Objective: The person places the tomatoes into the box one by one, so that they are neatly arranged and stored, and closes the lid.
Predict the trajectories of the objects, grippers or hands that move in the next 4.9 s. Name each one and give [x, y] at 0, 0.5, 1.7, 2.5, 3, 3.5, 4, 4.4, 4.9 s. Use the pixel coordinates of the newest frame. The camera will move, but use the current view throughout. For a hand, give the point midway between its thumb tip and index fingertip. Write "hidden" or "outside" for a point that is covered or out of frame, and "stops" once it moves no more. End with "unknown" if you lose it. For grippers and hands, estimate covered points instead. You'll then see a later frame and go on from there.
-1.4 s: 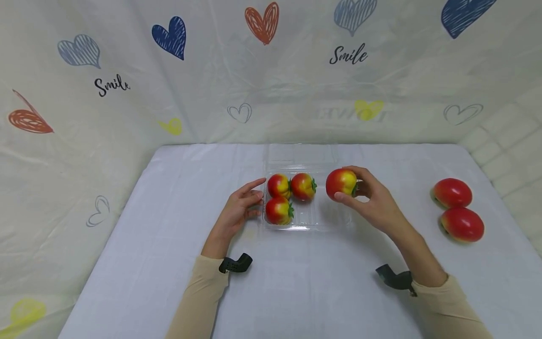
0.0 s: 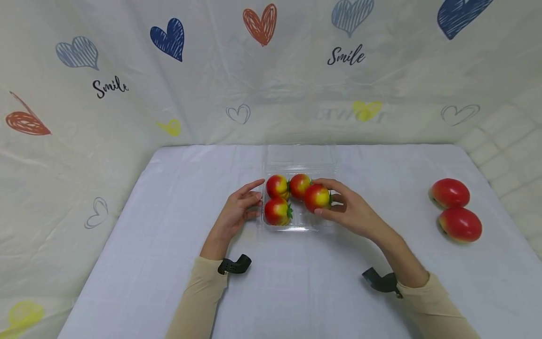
red and yellow tomato: [317, 198] [311, 200] [303, 208] stops
right hand: [322, 197] [317, 201] [309, 208] [309, 211] [311, 210] [310, 211] [313, 208] [317, 205] [330, 194]

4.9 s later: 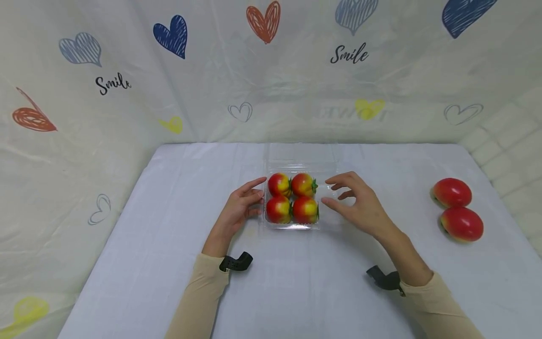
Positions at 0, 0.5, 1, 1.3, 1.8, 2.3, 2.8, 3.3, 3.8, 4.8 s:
right hand: [332, 193] [347, 187] [358, 183] [368, 180] [381, 176] [393, 174] [405, 175] [421, 176] [436, 175] [460, 177]

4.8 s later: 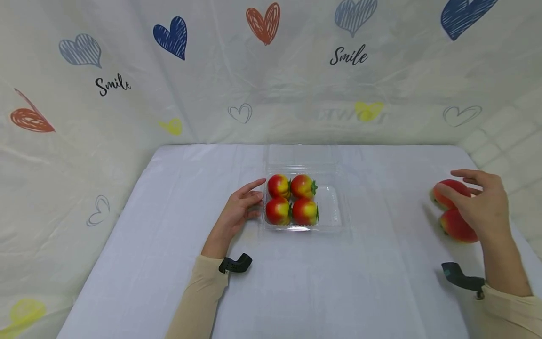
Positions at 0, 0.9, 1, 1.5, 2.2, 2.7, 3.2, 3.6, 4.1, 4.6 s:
red and yellow tomato: [451, 194] [449, 193] [448, 193] [444, 192] [444, 189] [444, 180] [429, 182] [417, 182] [403, 186] [388, 188]
right hand: [459, 178] [466, 187] [466, 188] [459, 191] [461, 188] [457, 179] [434, 178] [425, 178] [412, 182] [393, 185]

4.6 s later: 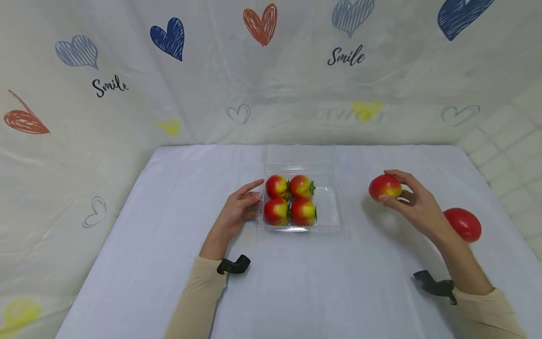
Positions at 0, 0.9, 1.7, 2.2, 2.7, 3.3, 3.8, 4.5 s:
red and yellow tomato: [385, 188] [366, 188] [358, 183] [352, 181] [344, 181] [336, 184] [332, 183] [329, 185]
right hand: [391, 186] [372, 187] [362, 183] [356, 179] [352, 182] [344, 183] [342, 182] [339, 186]

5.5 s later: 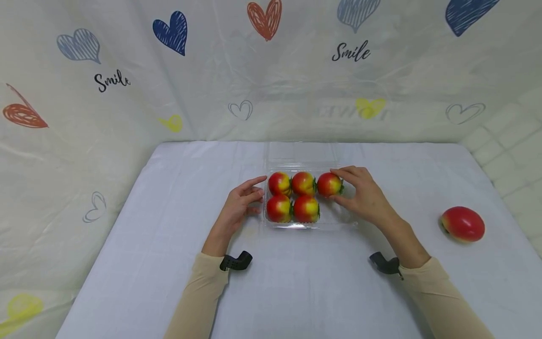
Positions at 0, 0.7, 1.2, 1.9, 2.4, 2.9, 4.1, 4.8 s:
right hand: [339, 185] [342, 186] [350, 186] [368, 183] [382, 182] [396, 182] [430, 186] [444, 187]

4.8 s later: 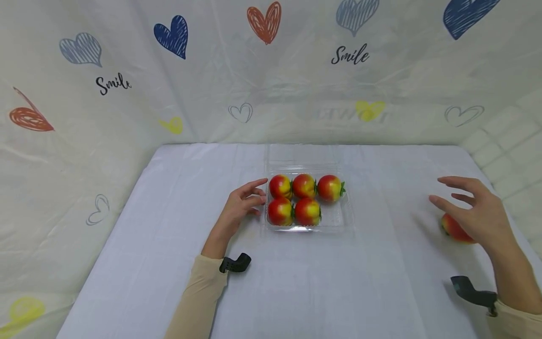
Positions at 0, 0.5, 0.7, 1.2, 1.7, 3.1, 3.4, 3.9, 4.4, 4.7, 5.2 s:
red and yellow tomato: [459, 228] [459, 228] [459, 228] [459, 228] [459, 224] [444, 210] [436, 210] [422, 205] [413, 202] [409, 199] [399, 198]
right hand: [443, 188] [458, 192] [460, 196] [458, 204] [455, 215] [449, 201] [437, 205] [424, 199] [416, 199] [411, 197] [405, 198]

